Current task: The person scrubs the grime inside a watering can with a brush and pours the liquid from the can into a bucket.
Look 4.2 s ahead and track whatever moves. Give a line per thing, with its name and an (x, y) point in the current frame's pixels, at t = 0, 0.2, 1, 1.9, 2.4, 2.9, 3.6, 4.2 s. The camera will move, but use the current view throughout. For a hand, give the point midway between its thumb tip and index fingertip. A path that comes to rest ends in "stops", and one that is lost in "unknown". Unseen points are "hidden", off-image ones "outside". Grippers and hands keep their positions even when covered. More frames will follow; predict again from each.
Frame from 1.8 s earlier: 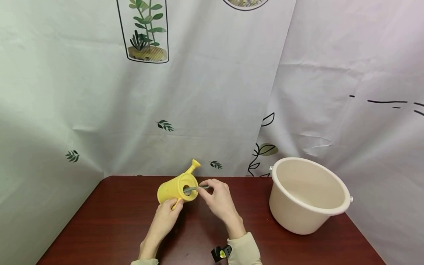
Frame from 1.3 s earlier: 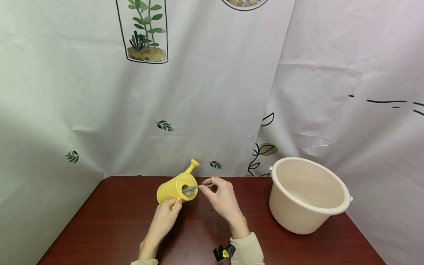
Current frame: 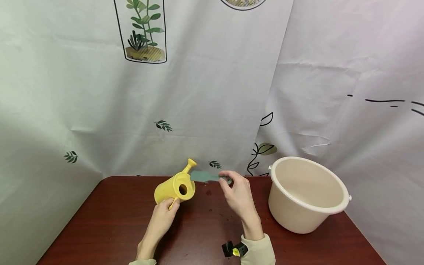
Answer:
gray-green brush: (211, 177) (214, 176) (225, 182) (222, 192) (220, 195) stops
left hand: (171, 209) (171, 209) (171, 208) (170, 208) (171, 207) (168, 207) (165, 206) (162, 206)
right hand: (216, 179) (220, 176) (227, 182) (220, 205) (219, 215) (219, 216) (247, 185) (295, 175)

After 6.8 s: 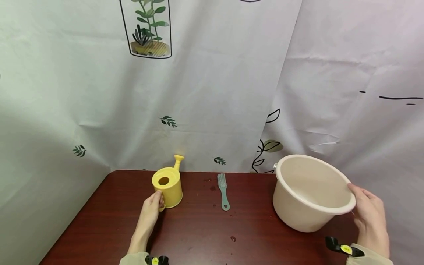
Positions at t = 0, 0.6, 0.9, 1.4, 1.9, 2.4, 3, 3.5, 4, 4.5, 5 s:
yellow watering can: (168, 186) (169, 186) (171, 185) (180, 179) (203, 167) (229, 158) (251, 156) (270, 151) (279, 147) (284, 147) (290, 148)
left hand: (156, 200) (158, 199) (159, 198) (170, 192) (192, 180) (220, 169) (242, 170) (264, 168) (276, 165) (286, 167) (291, 169)

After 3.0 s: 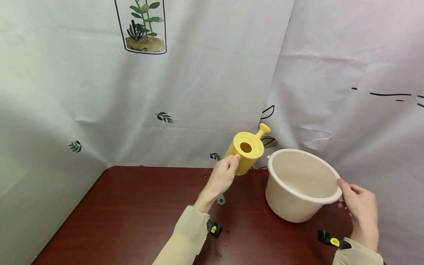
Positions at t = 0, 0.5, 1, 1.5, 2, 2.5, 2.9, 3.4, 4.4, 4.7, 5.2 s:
yellow watering can: (244, 152) (264, 147) (272, 143) (277, 142) (283, 144) (288, 143) (293, 141) (296, 139) (301, 140) (312, 144) (320, 147)
left hand: (236, 165) (257, 163) (269, 160) (279, 162) (284, 164) (286, 163) (288, 161) (291, 159) (289, 154) (290, 152) (291, 152)

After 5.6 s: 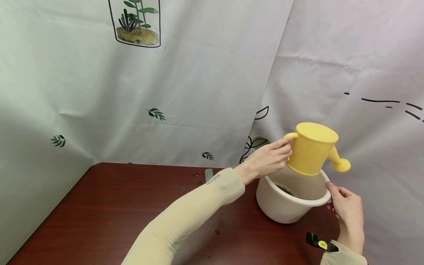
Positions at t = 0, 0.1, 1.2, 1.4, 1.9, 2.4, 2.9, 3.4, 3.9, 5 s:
yellow watering can: (313, 149) (315, 151) (315, 151) (313, 150) (299, 147) (283, 145) (250, 140) (217, 149) (185, 163) (142, 184)
left hand: (283, 153) (283, 153) (283, 150) (281, 151) (272, 153) (267, 169) (252, 169) (221, 173) (186, 182) (138, 197)

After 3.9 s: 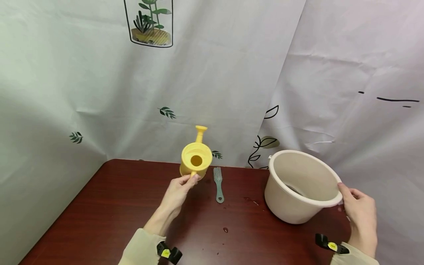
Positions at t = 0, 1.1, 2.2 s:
yellow watering can: (195, 160) (153, 180) (150, 183)
left hand: (196, 179) (150, 192) (139, 193)

